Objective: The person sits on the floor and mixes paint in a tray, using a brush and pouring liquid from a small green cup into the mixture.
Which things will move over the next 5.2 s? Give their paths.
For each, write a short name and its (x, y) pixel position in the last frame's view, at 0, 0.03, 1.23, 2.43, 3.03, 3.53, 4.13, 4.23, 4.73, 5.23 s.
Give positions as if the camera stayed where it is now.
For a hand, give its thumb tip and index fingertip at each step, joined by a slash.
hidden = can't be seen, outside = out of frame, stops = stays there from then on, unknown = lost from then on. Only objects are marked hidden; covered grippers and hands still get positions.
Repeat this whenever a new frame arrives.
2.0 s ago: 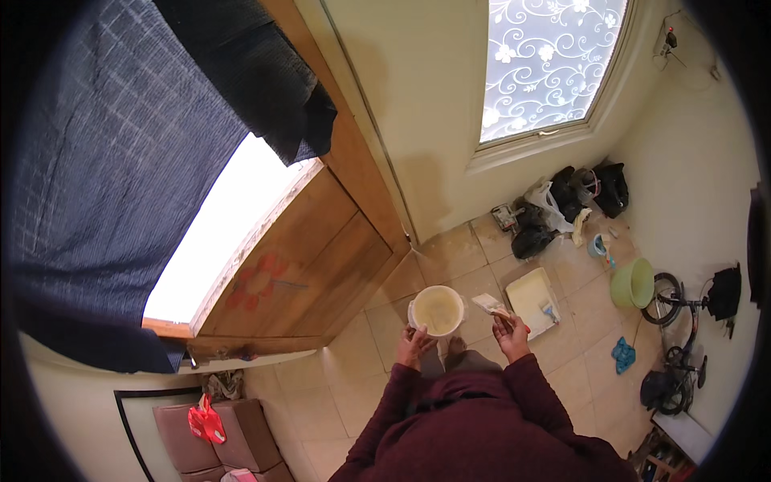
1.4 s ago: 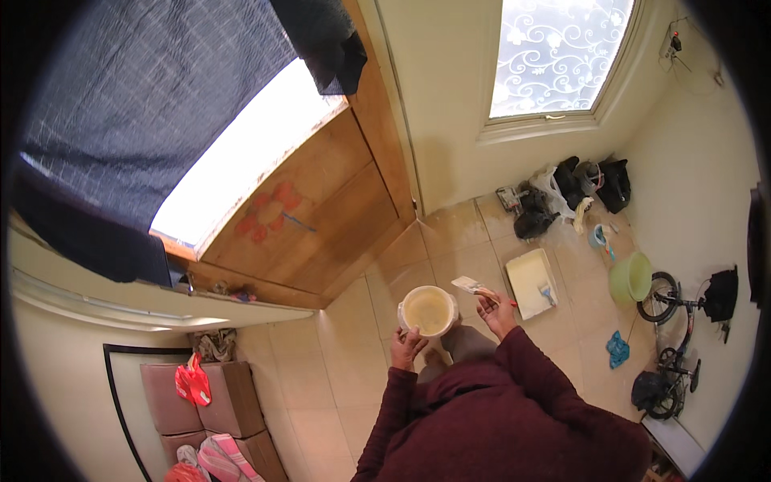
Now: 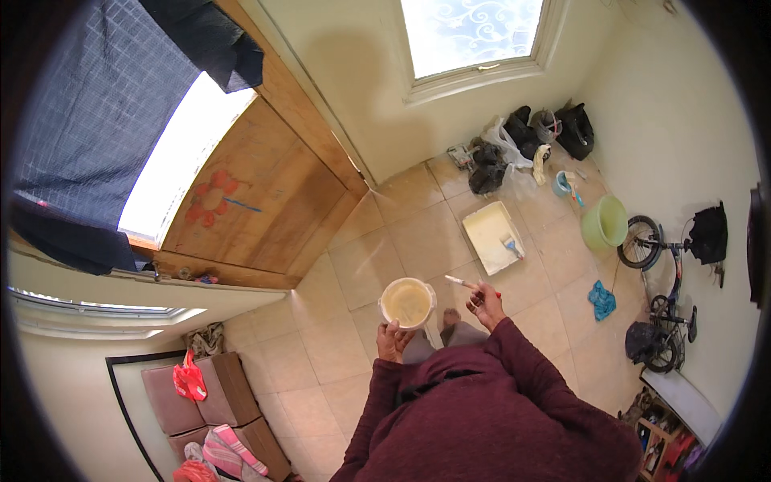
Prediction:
small translucent tub of cream paint: (407, 304) (410, 304) (420, 307) (522, 266) (520, 238) (511, 231) (540, 209) (545, 208) (538, 213) (538, 213)
wide wooden-handled paintbrush: (465, 283) (467, 284) (476, 308) (567, 279) (558, 262) (545, 245) (579, 207) (587, 206) (565, 203) (508, 214)
left hand: (394, 322)/(392, 318) (396, 323)/(394, 319) (405, 325)/(400, 318) (502, 290)/(488, 288) (507, 265)/(494, 266) (501, 251)/(489, 254) (536, 219)/(528, 217) (542, 215)/(533, 212) (540, 228)/(538, 224) (510, 218)/(512, 218)
right hand: (480, 282)/(480, 287) (482, 282)/(482, 288) (494, 310)/(489, 313) (577, 287)/(572, 284) (571, 280)/(566, 274) (549, 257)/(548, 262) (577, 220)/(574, 219) (583, 220)/(580, 219) (567, 214)/(562, 211) (516, 226)/(516, 230)

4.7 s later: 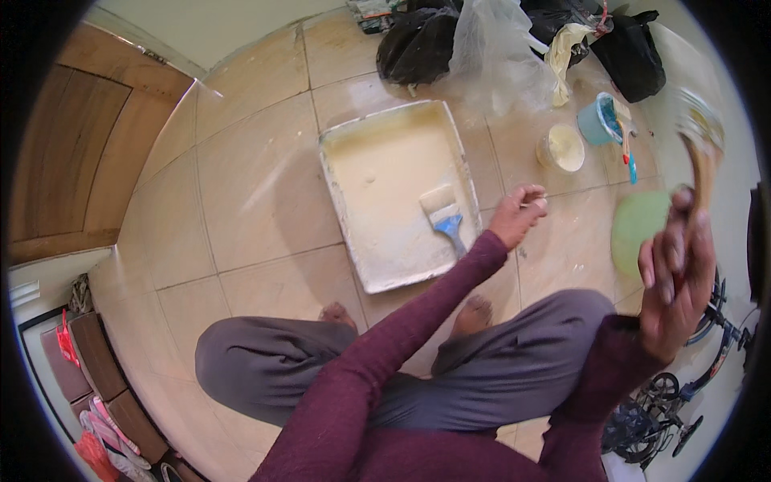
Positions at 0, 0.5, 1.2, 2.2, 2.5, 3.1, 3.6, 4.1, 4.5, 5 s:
wide wooden-handled paintbrush: (700, 151) (428, 130) (307, 107) (325, 203) (339, 223) (350, 220) (348, 224) stops
blue-handled paintbrush with red tip: (447, 223) (447, 223) (445, 212) (465, 142) (467, 141) (467, 142) (483, 136) (488, 127) (462, 152) (472, 147)
left hand: (534, 197)/(529, 183) (432, 145)/(444, 150) (315, 129)/(306, 132) (319, 233)/(311, 224) (328, 247)/(318, 235) (332, 240)/(323, 228) (328, 241)/(323, 229) (329, 245)/(322, 231) stops
right hand: (701, 212)/(670, 182) (453, 179)/(453, 193) (468, 236)/(468, 217) (494, 142)/(485, 131) (495, 141)/(486, 131) (497, 139)/(488, 133) (511, 133)/(503, 127) (516, 137)/(508, 122) (494, 146)/(472, 134) (506, 140)/(485, 129)

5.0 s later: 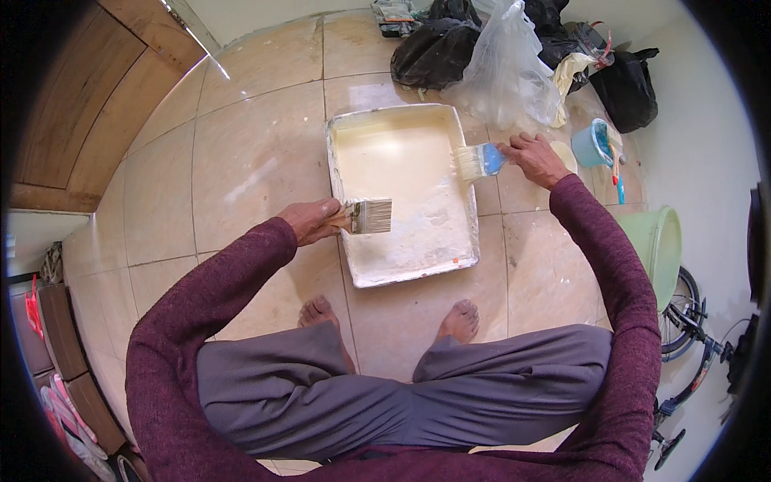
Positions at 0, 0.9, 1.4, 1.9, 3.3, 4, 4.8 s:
blue-handled paintbrush with red tip: (487, 160) (479, 160) (506, 150) (476, 155) (540, 156) (567, 169) (566, 175)
left hand: (336, 233)/(333, 214) (334, 230)/(327, 216) (336, 228)/(332, 215) (336, 227)/(330, 215) (327, 218)/(334, 210) (322, 233)/(322, 217) (339, 236)/(330, 228)
right hand: (520, 158)/(502, 146) (496, 157)/(508, 169) (522, 150)/(529, 160) (506, 159)/(497, 148) (569, 168)/(562, 176) (588, 173)/(583, 178) (583, 252)/(573, 251)

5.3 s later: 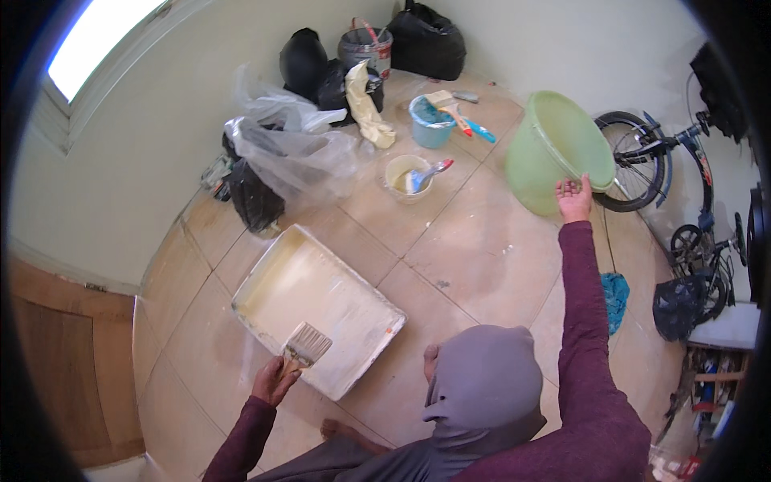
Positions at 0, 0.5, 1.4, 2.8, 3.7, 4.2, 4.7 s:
large light green bucket: (559, 153) (544, 174) (484, 243) stops
small green cup: hidden hidden (468, 278) (466, 222) (300, 267) (295, 262) (317, 266)
right hand: (585, 174)/(576, 179) (573, 205)/(562, 205) (490, 360)/(478, 348) (501, 231)/(495, 217) (296, 268)/(294, 262) (288, 265)/(289, 256) (315, 270)/(315, 264)

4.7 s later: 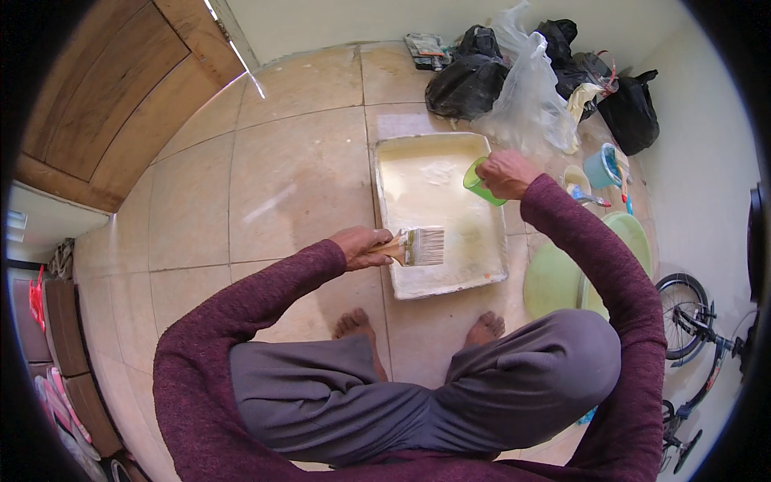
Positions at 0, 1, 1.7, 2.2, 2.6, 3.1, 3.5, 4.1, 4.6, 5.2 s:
wide wooden-handled paintbrush: (410, 247) (405, 243) (402, 239) (400, 238) (394, 234) (416, 229) (418, 235) (405, 233) (409, 227) (400, 216)
large light green bucket: (584, 270) (584, 270) (592, 280) (607, 286) (615, 283) (629, 285) stops
small green cup: (484, 182) (624, 279) (574, 272) hidden hidden hidden hidden hidden hidden hidden
flat stirring stick: (633, 174) (633, 174) (633, 174) (633, 174) (633, 174) (633, 174) (633, 174) (633, 174) (635, 167) (486, 205)
left hand: (390, 260)/(381, 248) (386, 259)/(380, 250) (384, 256)/(381, 247) (382, 256)/(379, 247) (383, 252)/(380, 245) (409, 248)/(401, 244) (406, 252)/(396, 250) (396, 251)/(386, 250) (401, 245)/(397, 239) (390, 238)/(380, 238)
right hand: (490, 183)/(494, 179) (638, 282)/(635, 284) (642, 294)/(644, 290) (652, 287)/(652, 288) (660, 288)/(662, 288) (679, 238)/(682, 233) (645, 178)/(644, 178) (616, 184)/(616, 182) (657, 177)/(654, 182) (509, 234)/(509, 231)

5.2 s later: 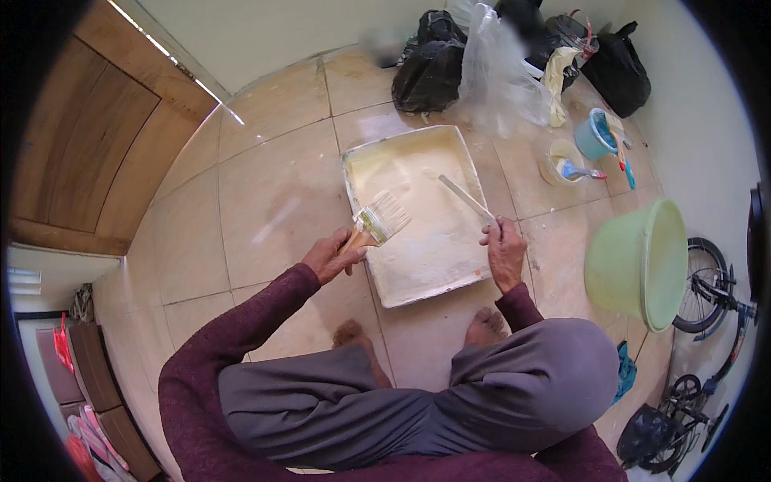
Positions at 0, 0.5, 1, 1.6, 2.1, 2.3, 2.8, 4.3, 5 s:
wide wooden-handled paintbrush: (372, 227) (354, 215) (349, 211) (353, 208) (349, 204) (351, 203) (348, 199) (345, 191) (370, 241)
flat stirring stick: (466, 199) (414, 192) (437, 188) (411, 205) (413, 188) (439, 185) (443, 178) (395, 219) (452, 187)
left hand: (364, 251)/(358, 251) (348, 245)/(342, 245) (343, 241)/(340, 239) (347, 236)/(342, 237) (345, 233)/(341, 234) (346, 232)/(342, 232) (345, 229)/(340, 227) (342, 221)/(336, 220) (357, 266)/(348, 265)
right hand: (494, 226)/(495, 223) (431, 222)/(435, 222) (455, 216)/(459, 217) (437, 234)/(440, 234) (437, 214)/(441, 214) (456, 213)/(460, 214) (455, 208)/(458, 210) (429, 239)/(432, 236) (468, 217)/(471, 220)

